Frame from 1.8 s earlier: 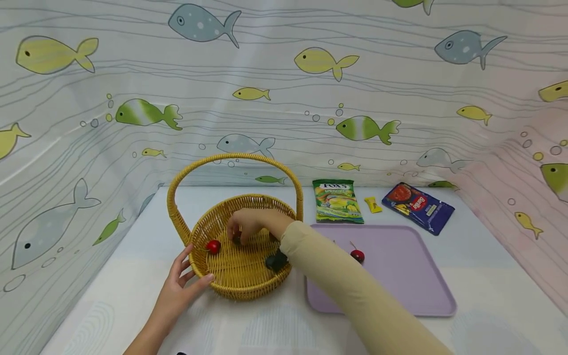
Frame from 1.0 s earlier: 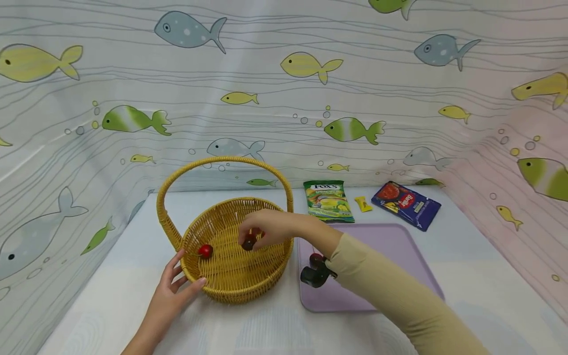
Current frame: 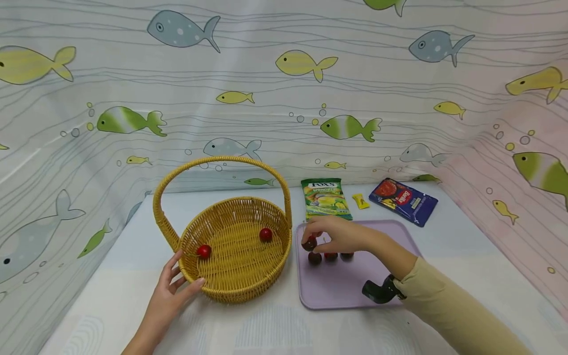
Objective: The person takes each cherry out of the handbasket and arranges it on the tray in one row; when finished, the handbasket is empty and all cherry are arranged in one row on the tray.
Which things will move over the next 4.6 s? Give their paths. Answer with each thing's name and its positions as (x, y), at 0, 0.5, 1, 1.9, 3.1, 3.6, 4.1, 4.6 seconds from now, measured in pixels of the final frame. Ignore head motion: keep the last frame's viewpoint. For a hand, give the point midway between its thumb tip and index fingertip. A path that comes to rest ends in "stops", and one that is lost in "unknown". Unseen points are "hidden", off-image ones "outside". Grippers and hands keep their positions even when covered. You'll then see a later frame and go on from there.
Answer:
dark red cherry: (309, 243) (341, 242) (360, 247) (361, 252) stops
right hand: (304, 251) (336, 249) (355, 252) (361, 254) (299, 239) (254, 244) (222, 247) (207, 249)

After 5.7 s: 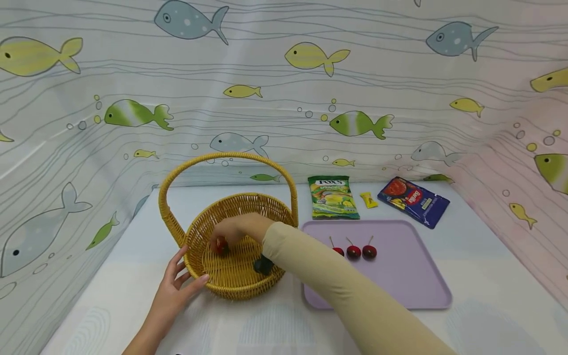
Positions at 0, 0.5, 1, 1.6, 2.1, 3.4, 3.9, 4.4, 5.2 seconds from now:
red cherry: (220, 246) (228, 243) (252, 249) (322, 257) (368, 254) (385, 253) stops
right hand: (217, 251) (223, 250) (246, 254) (315, 264) (360, 259) (383, 252) (373, 235) (325, 234) (253, 238)

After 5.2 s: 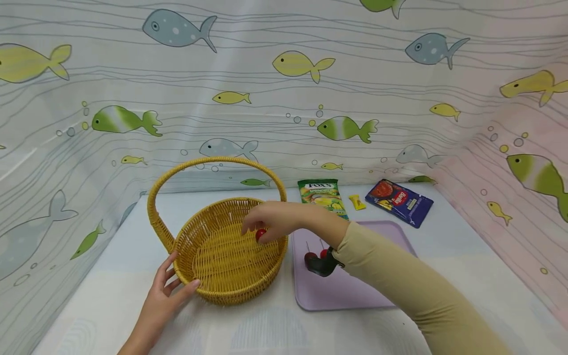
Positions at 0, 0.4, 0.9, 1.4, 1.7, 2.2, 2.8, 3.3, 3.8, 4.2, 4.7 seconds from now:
red cherry: (261, 236) (261, 236) (261, 236) (258, 236) (249, 236) (239, 235) (280, 243) (326, 243) (371, 244) (390, 248) (389, 250)
right hand: (244, 241) (226, 239) (244, 236) (254, 242) (241, 241) (230, 243) (274, 248) (321, 249) (366, 249) (386, 252) (386, 253)

